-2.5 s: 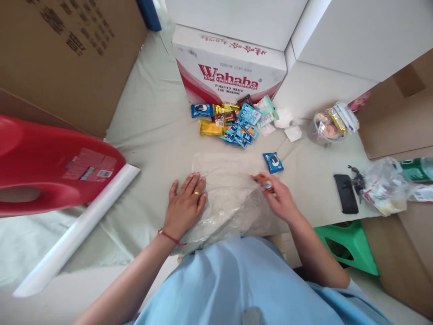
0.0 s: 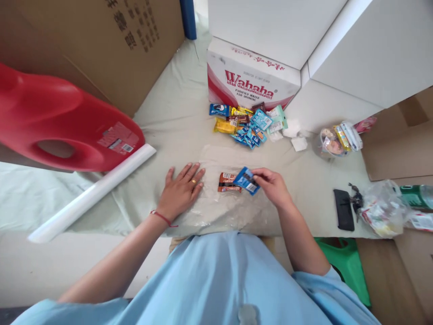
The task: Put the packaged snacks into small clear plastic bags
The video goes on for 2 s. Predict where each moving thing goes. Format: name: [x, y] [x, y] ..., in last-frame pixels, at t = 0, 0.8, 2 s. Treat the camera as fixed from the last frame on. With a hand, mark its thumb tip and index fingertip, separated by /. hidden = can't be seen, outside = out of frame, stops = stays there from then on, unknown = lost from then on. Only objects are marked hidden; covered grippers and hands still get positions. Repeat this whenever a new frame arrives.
blue snack packet: [247, 181] [228, 183] [235, 182]
left hand: [202, 183]/[207, 169] [201, 183]/[206, 169] [203, 184]/[203, 189]
right hand: [256, 176]/[251, 173] [230, 189]/[226, 174] [254, 172]/[255, 175]

